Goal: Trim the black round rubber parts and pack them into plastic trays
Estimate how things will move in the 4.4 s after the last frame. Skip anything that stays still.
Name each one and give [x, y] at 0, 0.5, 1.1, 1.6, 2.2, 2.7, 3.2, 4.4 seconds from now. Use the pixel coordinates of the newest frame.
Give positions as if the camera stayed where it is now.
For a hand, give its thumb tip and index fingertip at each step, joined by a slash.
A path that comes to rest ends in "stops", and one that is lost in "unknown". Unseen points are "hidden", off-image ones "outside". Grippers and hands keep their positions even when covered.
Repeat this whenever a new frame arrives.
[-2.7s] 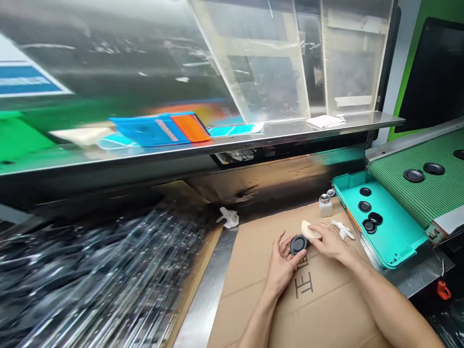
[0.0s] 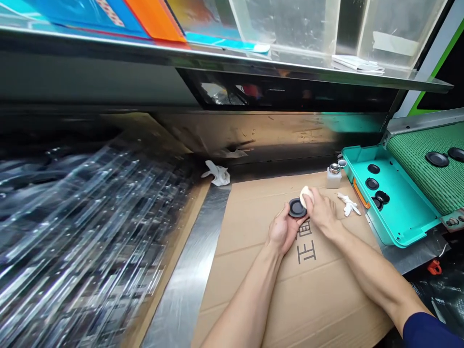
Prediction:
black round rubber part: [297, 208] [279, 208] [294, 218] [294, 223] [296, 221] [299, 220] [298, 224] [281, 217]
cream half-round sponge: [306, 196] [314, 206] stops
small white cloth: [349, 205] [330, 206] [301, 208] [300, 216] [299, 227] [311, 224] [304, 219] [309, 215]
left hand: [288, 204]/[299, 200] [268, 199]/[283, 196] [290, 207]/[304, 212] [282, 204]/[300, 227] [275, 204]/[300, 223] [288, 203]/[305, 218] [290, 204]/[302, 221] [274, 212]/[290, 206]
right hand: [300, 205]/[303, 197] [328, 195]/[330, 197] [305, 210]/[301, 209] [298, 217]/[296, 220] [301, 227]/[297, 231] [306, 214]/[304, 218] [301, 214]/[300, 216] [304, 206]/[301, 208]

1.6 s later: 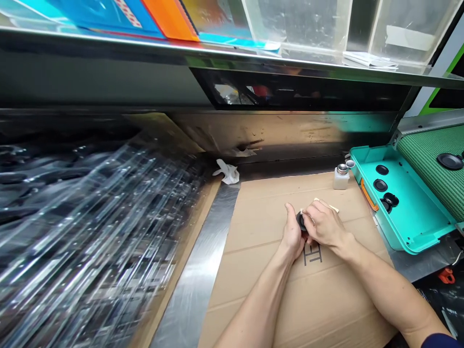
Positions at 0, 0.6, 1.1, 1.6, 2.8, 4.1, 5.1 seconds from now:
black round rubber part: [302, 222] [302, 221] [304, 220] [304, 223] [288, 215] [308, 226] [292, 211]
small white cloth: [307, 215] [306, 226] [318, 223] [312, 218] [316, 214] [314, 224] hidden
left hand: [289, 203]/[307, 226] [283, 202]/[307, 222] [296, 201]/[312, 217] [298, 202]/[309, 220] [281, 210]/[297, 205] [303, 206]/[313, 224] [308, 213]/[280, 193]
right hand: [305, 216]/[303, 219] [308, 226]/[304, 230] [313, 213]/[311, 217] [308, 213]/[307, 215] [311, 205]/[308, 207] [311, 214]/[310, 218] [340, 203]/[336, 199]

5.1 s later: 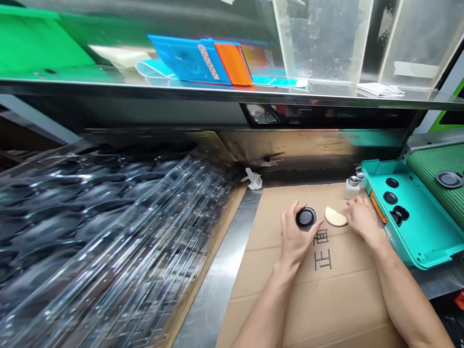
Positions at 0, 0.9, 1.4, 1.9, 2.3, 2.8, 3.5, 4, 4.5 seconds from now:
black round rubber part: [306, 217] [286, 212] stops
black round rubber part: [449, 179] [449, 179] [449, 179] [366, 196] [310, 213] [314, 217] [314, 216] [319, 215] [316, 220]
cream half-round sponge: [335, 217] [336, 204] [333, 206] [330, 208] [328, 210] [320, 207] [324, 207] [321, 222] [321, 216]
left hand: [320, 220]/[297, 200] [291, 202]/[285, 208] [433, 181]/[424, 166] [364, 189]/[362, 187] [307, 207]/[308, 207] [308, 209]/[316, 202] [309, 209]/[316, 204] [311, 209]/[320, 205] [312, 211]/[322, 207]
right hand: [350, 213]/[346, 209] [327, 215]/[329, 207] unknown

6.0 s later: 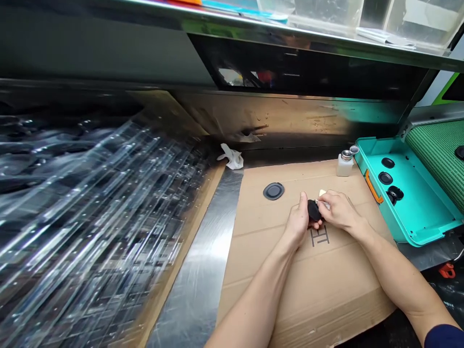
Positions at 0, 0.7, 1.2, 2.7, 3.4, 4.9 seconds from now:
black round rubber part: [313, 211] [305, 204] [302, 202] hidden [266, 247] [266, 247]
black round rubber part: [460, 153] [460, 153] [460, 153] [460, 153] [337, 205] [301, 201]
cream half-round sponge: [323, 193] [323, 193] [324, 200] hidden hidden [308, 196]
small white cloth: [319, 204] [322, 203] [359, 201] stops
left hand: [307, 191]/[322, 209] [295, 190]/[315, 197] [317, 209]/[291, 191] [455, 165]/[453, 150] [344, 197]/[343, 192] [298, 189]/[314, 187]

